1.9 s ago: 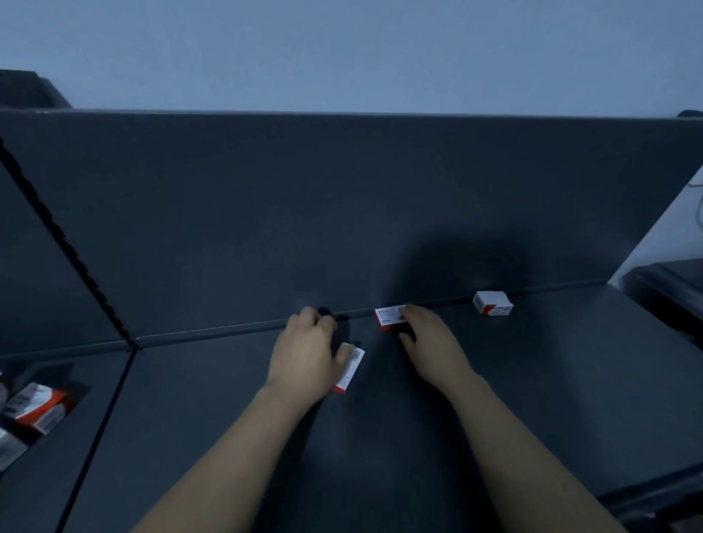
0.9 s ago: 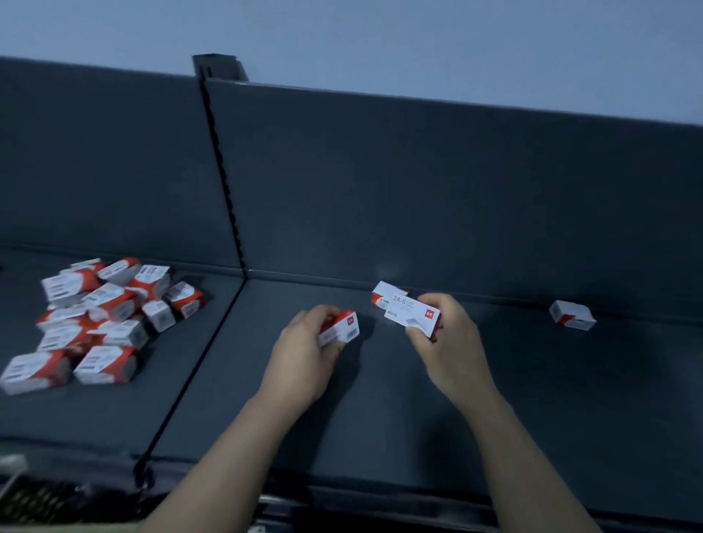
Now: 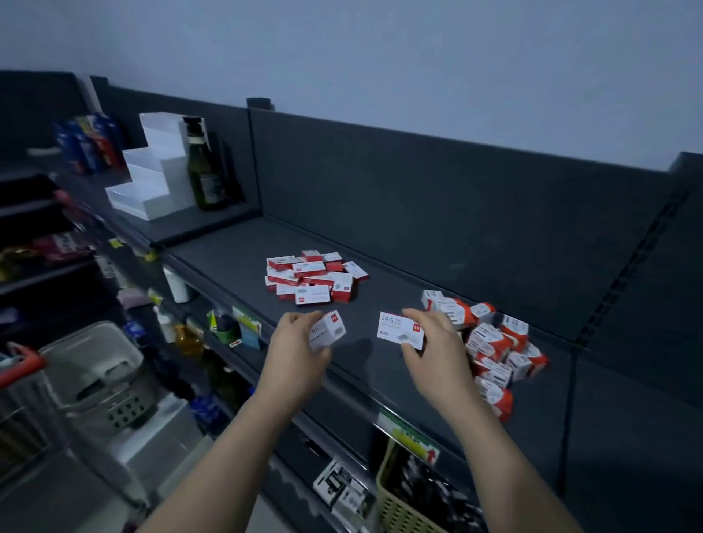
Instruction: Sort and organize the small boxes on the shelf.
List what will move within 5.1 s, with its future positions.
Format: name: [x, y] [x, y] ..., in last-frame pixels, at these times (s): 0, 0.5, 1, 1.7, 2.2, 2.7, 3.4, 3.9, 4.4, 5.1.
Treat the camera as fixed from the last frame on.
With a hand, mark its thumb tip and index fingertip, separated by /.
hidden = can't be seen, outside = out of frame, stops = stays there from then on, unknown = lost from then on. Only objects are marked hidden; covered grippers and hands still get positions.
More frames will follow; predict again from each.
flat red and white staple box: [326, 330] [302, 289] [311, 277] [310, 270] stops
flat red and white staple box: [400, 330] [350, 288] [343, 277] [339, 274] stops
left hand: [324, 339]/[320, 303] [296, 290]/[291, 274] [303, 271]/[300, 258] [332, 271]/[338, 263] [436, 336]/[445, 322] outside outside outside outside outside
right hand: [410, 341]/[402, 307] [351, 289]/[351, 271] [335, 273]/[348, 268] [365, 283]/[384, 270] [473, 368]/[498, 352] outside outside outside outside outside

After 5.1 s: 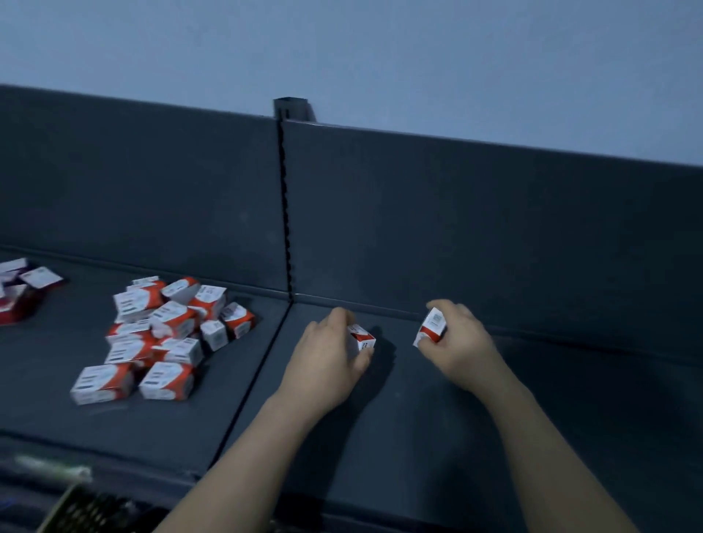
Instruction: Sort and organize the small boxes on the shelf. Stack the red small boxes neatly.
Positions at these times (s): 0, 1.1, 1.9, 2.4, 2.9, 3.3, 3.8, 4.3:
flat red and white staple box: [3, 288] [3, 288] [3, 288] [3, 288] [3, 288] [0, 272] outside outside
chunky orange and white box: [361, 339] [140, 341] stops
chunky orange and white box: [431, 327] [216, 354] stops
left hand: [372, 340]/[353, 321] [125, 349]/[129, 313] outside outside outside outside outside outside
right hand: [419, 334]/[425, 303] [203, 347]/[213, 324] outside outside outside outside/[1, 269] outside outside

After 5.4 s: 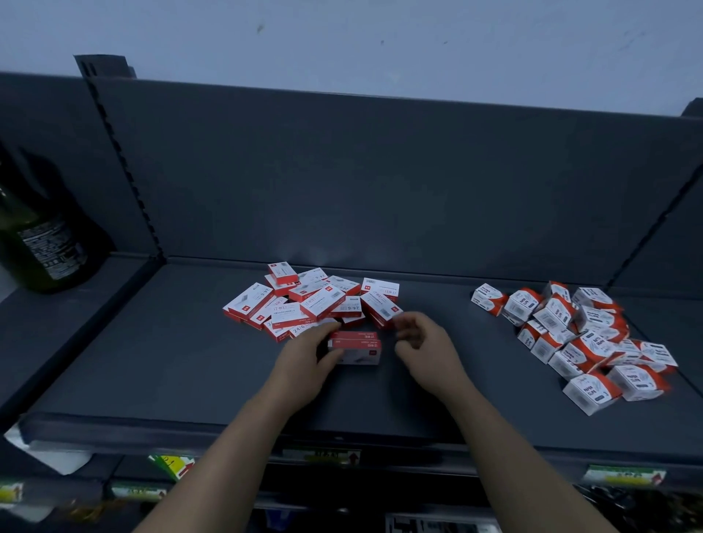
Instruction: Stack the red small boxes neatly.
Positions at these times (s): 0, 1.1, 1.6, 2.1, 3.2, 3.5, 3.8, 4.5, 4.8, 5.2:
flat red and white staple box: [381, 307] [406, 364] [358, 358] [356, 357] [355, 358] stops
flat red and white staple box: hidden [380, 311] [380, 311] [380, 311] [380, 311] [380, 311] [380, 311] [418, 345] [418, 356] [392, 382]
left hand: [341, 345]/[340, 316] [342, 343]/[341, 313] [320, 347]/[323, 343] [324, 345]/[335, 339] [323, 350]/[345, 343] [328, 357]/[345, 338] [337, 345]/[336, 321] [342, 340]/[338, 316] [342, 338]/[335, 309] [336, 344]/[331, 314]
right hand: [396, 345]/[390, 321] [413, 371]/[410, 354] [373, 365]/[373, 327] [370, 366]/[378, 343] [378, 369]/[367, 339] [370, 368]/[361, 335] [403, 336]/[399, 319] [412, 333]/[406, 315] [414, 354]/[409, 340] [389, 388]/[392, 359]

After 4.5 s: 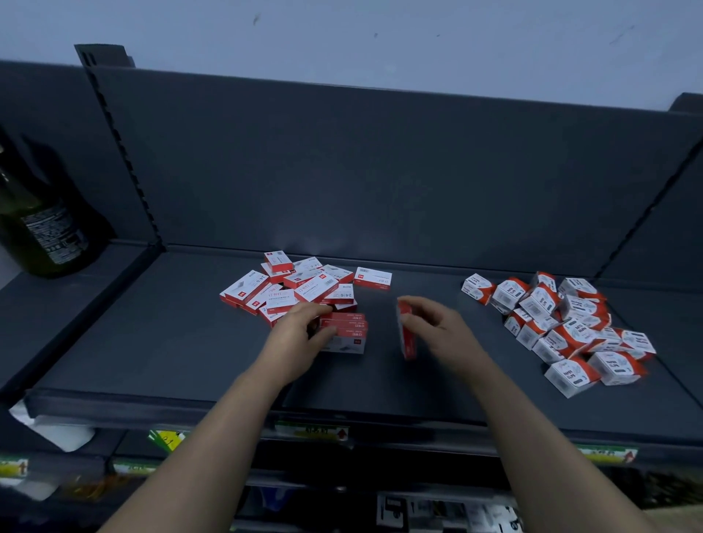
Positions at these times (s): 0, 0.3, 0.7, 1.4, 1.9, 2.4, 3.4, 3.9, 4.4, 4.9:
flat red and white staple box: [315, 288] [315, 288] [315, 288] [315, 288] [307, 282] [316, 289] [344, 363] [341, 360] stops
flat red and white staple box: [405, 329] [405, 340] [379, 363] [341, 350] [341, 350] [341, 350] [341, 350] [341, 350] [340, 345] [343, 345]
flat red and white staple box: [341, 293] [341, 293] [341, 293] [341, 293] [345, 283] [409, 301] [393, 384] [339, 376] [340, 368] [341, 368]
left hand: [334, 324]/[330, 302] [334, 323]/[328, 295] [327, 328]/[323, 300] [310, 296]/[299, 280] [304, 281]/[300, 273] [298, 273]/[301, 278] [332, 364]/[319, 352] [319, 361]/[325, 329] [335, 365]/[330, 311] [347, 352]/[341, 305]
right hand: [400, 318]/[395, 301] [403, 339]/[398, 326] [378, 370]/[381, 342] [370, 309]/[372, 296] [348, 295]/[351, 280] [416, 285]/[400, 288] [392, 385]/[390, 368] [343, 377]/[365, 348] [347, 371]/[354, 323] [378, 293]/[379, 268]

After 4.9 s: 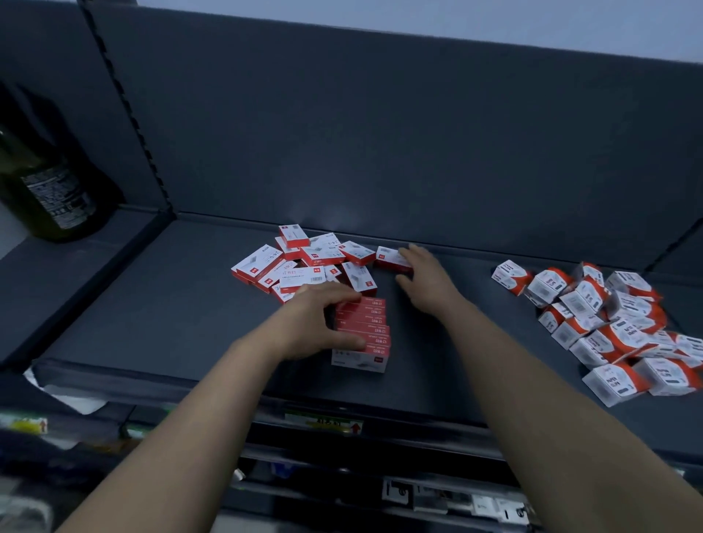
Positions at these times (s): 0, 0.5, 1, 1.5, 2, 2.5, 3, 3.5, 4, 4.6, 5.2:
flat red and white staple box: [392, 259] [416, 284] [417, 346] [379, 360] [366, 365] [362, 365] stops
flat red and white staple box: [322, 255] [322, 255] [322, 255] [322, 255] [322, 255] [322, 255] [322, 255] [322, 255] [329, 251] [406, 270] [423, 331]
flat red and white staple box: [357, 253] [357, 253] [357, 253] [357, 253] [357, 253] [357, 253] [357, 253] [357, 253] [366, 252] [461, 286] [477, 348]
left hand: [365, 341]/[360, 288] [364, 341]/[361, 290] [347, 334]/[343, 295] [378, 356]/[387, 329] [348, 373]/[342, 359] [348, 380]/[352, 307] [327, 323]/[319, 282] [312, 270]/[308, 258] [322, 256]/[318, 239] [398, 273]/[407, 237] [427, 331]/[438, 313]
right hand: [399, 276]/[402, 248] [436, 283]/[418, 286] [427, 365]/[423, 344] [383, 364]/[392, 334] [376, 382]/[388, 368] [367, 387]/[366, 319] [399, 336]/[399, 282] [371, 269]/[364, 261] [367, 256]/[372, 239] [472, 288]/[466, 251] [479, 348]/[474, 333]

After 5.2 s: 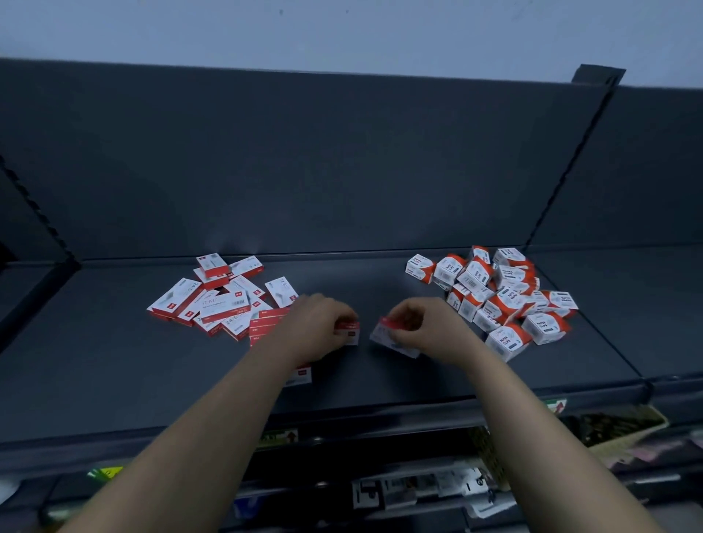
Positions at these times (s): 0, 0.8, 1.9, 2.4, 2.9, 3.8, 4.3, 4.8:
flat red and white staple box: [270, 313] hidden [284, 319] [271, 319] [271, 319] [271, 319] [271, 319] hidden
flat red and white staple box: [297, 376] [290, 376] [274, 385] [267, 386] stops
flat red and white staple box: [346, 332] [336, 334] [320, 358] stops
flat red and white staple box: [395, 337] [350, 349] [320, 375] stops
flat red and white staple box: [281, 291] [281, 291] [281, 291] [281, 291] [281, 292] [331, 312] [332, 344] [334, 347]
flat red and white staple box: [223, 307] [223, 307] [223, 307] [223, 307] [234, 301] [257, 280] [308, 295] [324, 296]
left hand: [348, 331]/[357, 313] [316, 335]/[299, 298] [279, 392]/[281, 303] [265, 348]/[262, 332] [229, 308]/[221, 299] [247, 276]/[258, 270] [288, 279]/[305, 287] [317, 297]/[330, 280]
right hand: [393, 336]/[388, 324] [343, 356]/[338, 327] [310, 391]/[309, 362] [310, 330]/[287, 327] [289, 294]/[307, 305] [335, 314]/[330, 305] [346, 345]/[338, 342] [350, 347]/[342, 340]

